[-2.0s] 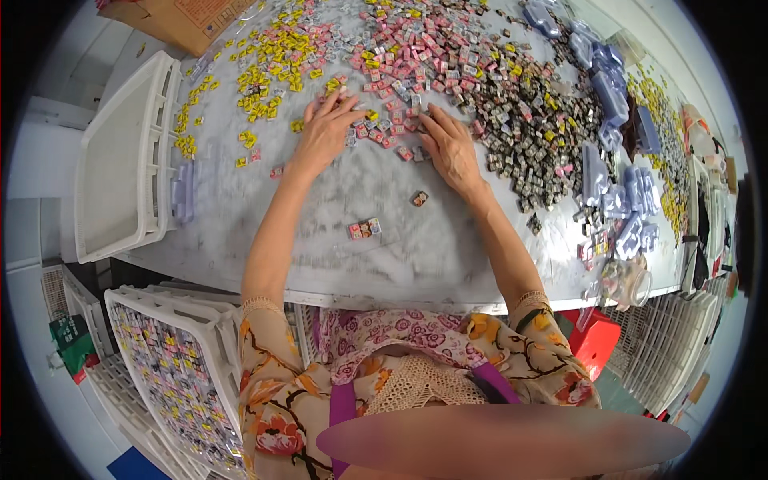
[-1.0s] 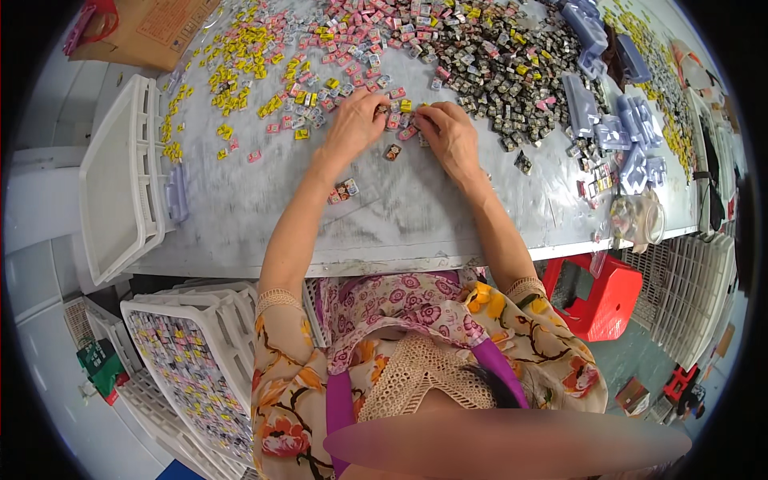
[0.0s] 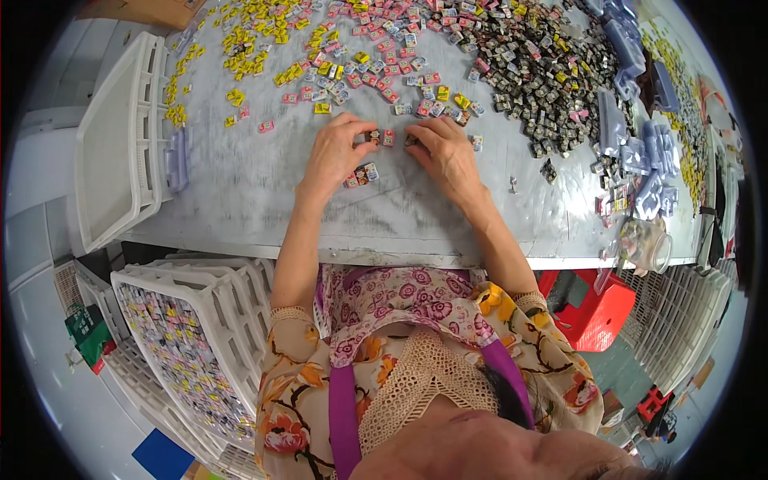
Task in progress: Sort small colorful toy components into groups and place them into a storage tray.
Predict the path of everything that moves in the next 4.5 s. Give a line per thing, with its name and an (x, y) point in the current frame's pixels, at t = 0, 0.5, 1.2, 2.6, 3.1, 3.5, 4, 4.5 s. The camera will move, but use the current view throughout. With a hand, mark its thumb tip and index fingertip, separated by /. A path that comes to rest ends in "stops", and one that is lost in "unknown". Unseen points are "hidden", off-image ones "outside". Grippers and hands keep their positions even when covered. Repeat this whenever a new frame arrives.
brown picture tile: (410, 139) (395, 138) stops
yellow picture tile: (322, 108) (336, 122) (357, 144) stops
pink picture tile: (289, 98) (289, 98) (289, 98) (289, 98) (289, 98) (292, 97) (286, 110) (339, 145)
left hand: (371, 146)/(372, 126) (344, 134)/(339, 113) (354, 142)/(352, 131) (343, 146)/(340, 130) (356, 152)/(355, 132) (292, 104)/(295, 91) (294, 113)/(288, 104) (337, 152)/(340, 134)
right hand: (414, 149)/(411, 129) (417, 135)/(410, 116) (432, 121)/(431, 105) (422, 137)/(416, 115) (403, 145)/(399, 125) (405, 146)/(399, 123) (404, 147)/(400, 127) (412, 151)/(408, 133)

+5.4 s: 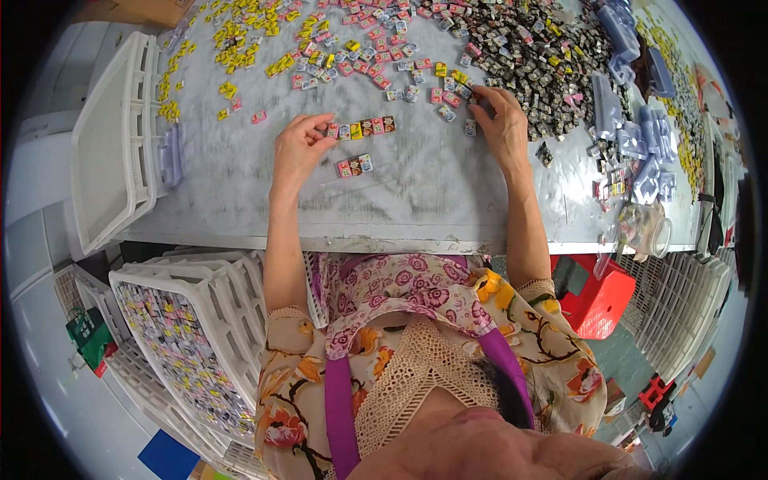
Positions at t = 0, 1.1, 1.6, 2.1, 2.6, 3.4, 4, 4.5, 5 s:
brown picture tile: (389, 124) (389, 124) (410, 101) (482, 97) stops
black picture tile: hidden hidden hidden (506, 77) (393, 124) stops
black picture tile: hidden hidden hidden hidden hidden hidden (499, 97) (486, 97) (403, 122)
right hand: (475, 107)/(477, 89) (444, 115)/(443, 93) (414, 109)/(411, 90) (507, 81)/(507, 68) (399, 133)/(397, 111) (508, 99)/(508, 84) (500, 100)/(507, 92) (487, 103)/(496, 94) (415, 130)/(422, 121)

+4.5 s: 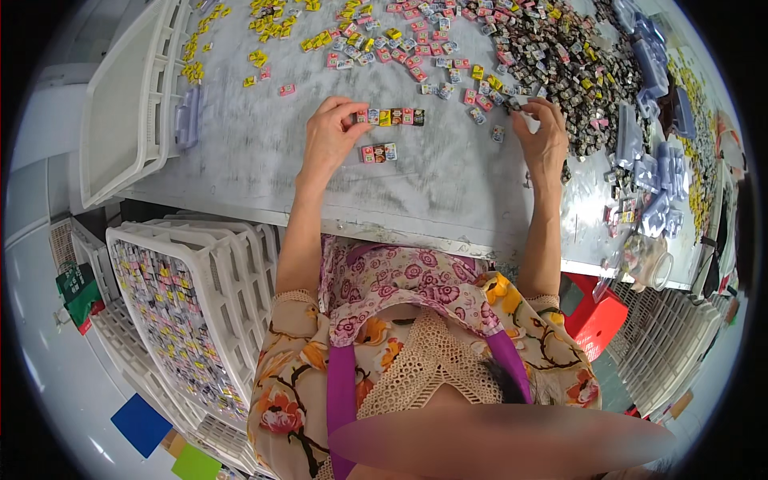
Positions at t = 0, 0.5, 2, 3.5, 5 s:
brown picture tile: (396, 116) (396, 116) (390, 129) (375, 160) (386, 166)
pink picture tile: (408, 116) (408, 116) (402, 128) (387, 160) hidden
yellow picture tile: (385, 118) (385, 118) (379, 131) (367, 160) (376, 168)
black picture tile: (419, 118) (419, 118) (412, 128) (399, 158) hidden
black picture tile: (516, 107) (432, 118) (423, 128) (409, 154) hidden
left hand: (368, 128)/(365, 106) (364, 130)/(364, 107) (358, 141)/(359, 123) (371, 170)/(363, 158) (383, 166)/(373, 130)
right hand: (516, 113)/(526, 106) (442, 128)/(451, 120) (421, 139)/(418, 118) (408, 165)/(408, 135) (396, 193)/(396, 142)

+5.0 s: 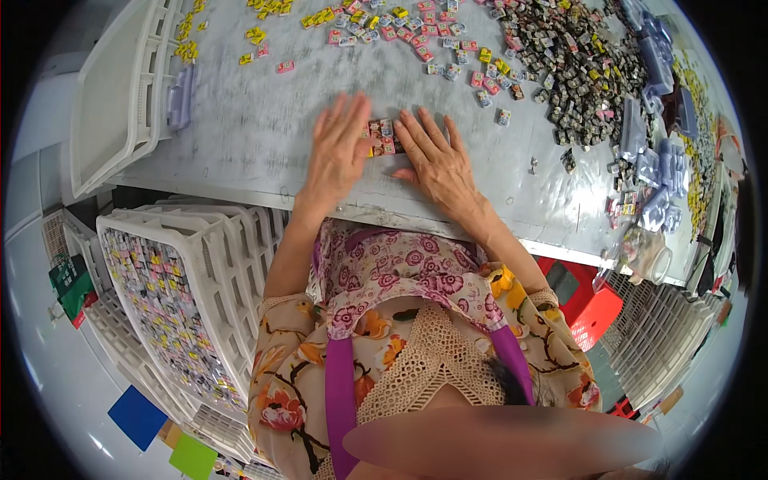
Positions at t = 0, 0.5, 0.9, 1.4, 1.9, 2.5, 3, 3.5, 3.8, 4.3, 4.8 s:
clear blister pack of colorful tiles: (382, 136) (376, 138) (381, 135) (396, 137) (305, 178) (138, 261) hidden hidden hidden hidden hidden
brown picture tile: (516, 91) (516, 91) (516, 91) (516, 91) (516, 91) (516, 91) (516, 91) (516, 91) (516, 91) (517, 92) (512, 118)
yellow picture tile: (377, 149) (366, 149) (366, 147) (383, 147) (287, 204) hidden hidden hidden hidden hidden hidden
black picture tile: hidden (400, 144) (399, 142) (363, 155) (314, 175) hidden hidden hidden hidden hidden hidden
black picture tile: hidden (411, 141) (392, 144) (364, 150) (328, 159) hidden hidden hidden hidden hidden hidden
left hand: (384, 147)/(375, 109) (332, 139)/(313, 98) (373, 166)/(358, 112) (385, 159)/(389, 111) (300, 201)/(278, 150) (147, 262)/(128, 251) (212, 93)/(205, 94) (190, 93)/(185, 98) (172, 100)/(168, 105) (227, 74)/(224, 75) (400, 153)/(407, 142)
right hand: (397, 175)/(399, 122) (404, 163)/(405, 106) (396, 164)/(389, 108) (395, 148)/(387, 99) (329, 189)/(309, 101) (382, 173)/(372, 152) (401, 164)/(391, 148) (498, 124)/(496, 108) (528, 125)/(529, 113) (518, 103)/(520, 86) (508, 124)/(513, 107)

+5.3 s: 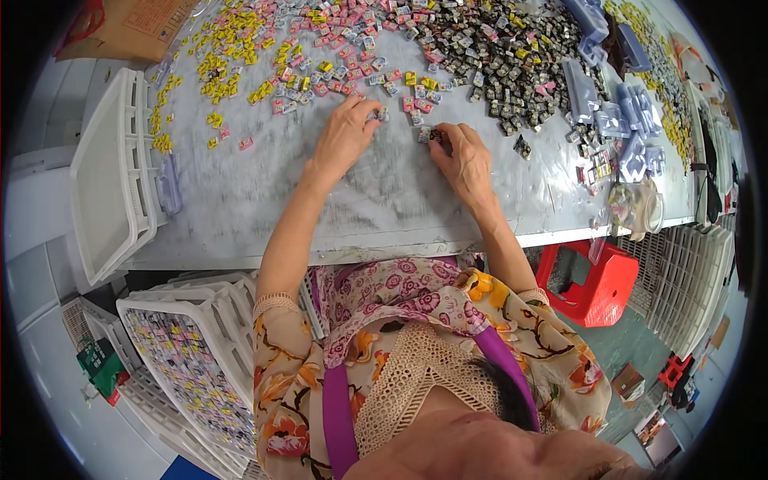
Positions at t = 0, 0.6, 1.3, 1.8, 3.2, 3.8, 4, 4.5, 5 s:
brown picture tile: (436, 136) (385, 137) (350, 135) (354, 131) (340, 184) (367, 175) stops
pale blue picture tile: (382, 114) (330, 140) (329, 141) (342, 132) (332, 189) (359, 180) stops
pink picture tile: hidden (278, 105) (278, 105) hidden (323, 195) (351, 185) stops
left hand: (375, 123)/(377, 105) (340, 143)/(335, 131) (329, 150)/(328, 133) (279, 111)/(277, 96) (326, 197)/(325, 177) (355, 186)/(356, 169) (355, 189)/(356, 171) (357, 191)/(355, 173) (380, 120)/(386, 103)
right hand: (435, 144)/(438, 129) (384, 147)/(386, 131) (355, 142)/(351, 126) (357, 143)/(358, 124) (348, 191)/(340, 174) (376, 180)/(370, 163) (376, 184)/(369, 168) (373, 184)/(366, 162) (440, 107)/(429, 92)

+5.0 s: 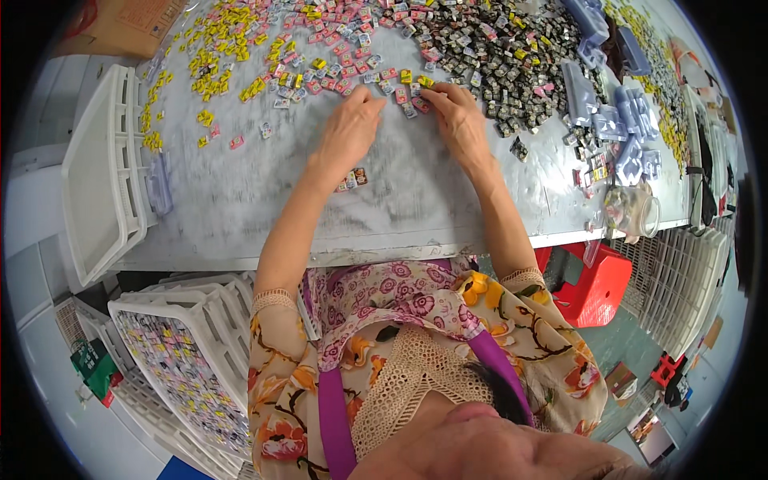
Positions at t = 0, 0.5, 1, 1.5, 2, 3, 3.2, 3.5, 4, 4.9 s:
pale blue picture tile: (409, 110) (413, 135) (401, 137) stops
yellow picture tile: (406, 76) (406, 76) (364, 95) (326, 115) (308, 115) stops
small bunch of black tiles: hidden hidden hidden hidden (443, 64) (354, 131) (353, 132) (353, 130) (355, 136) (354, 137)
black picture tile: hidden hidden hidden hidden hidden (374, 129) (371, 128) (371, 121) (401, 124) (452, 113)
left hand: (376, 120)/(382, 102) (341, 106)/(349, 90) (402, 77)/(413, 65) (321, 120)/(327, 105) (430, 70)/(438, 58) (348, 144)/(349, 118) (351, 147)/(353, 120) (353, 142)/(354, 119) (356, 150)/(355, 127) (356, 147)/(354, 130)
right hand: (437, 107)/(426, 92) (421, 139)/(418, 125) (434, 97)/(429, 84) (449, 72)/(450, 56) (446, 73)/(448, 56) (383, 139)/(374, 117) (380, 138)/(371, 121) (384, 130)/(378, 114) (405, 135)/(403, 113) (446, 125)/(452, 107)

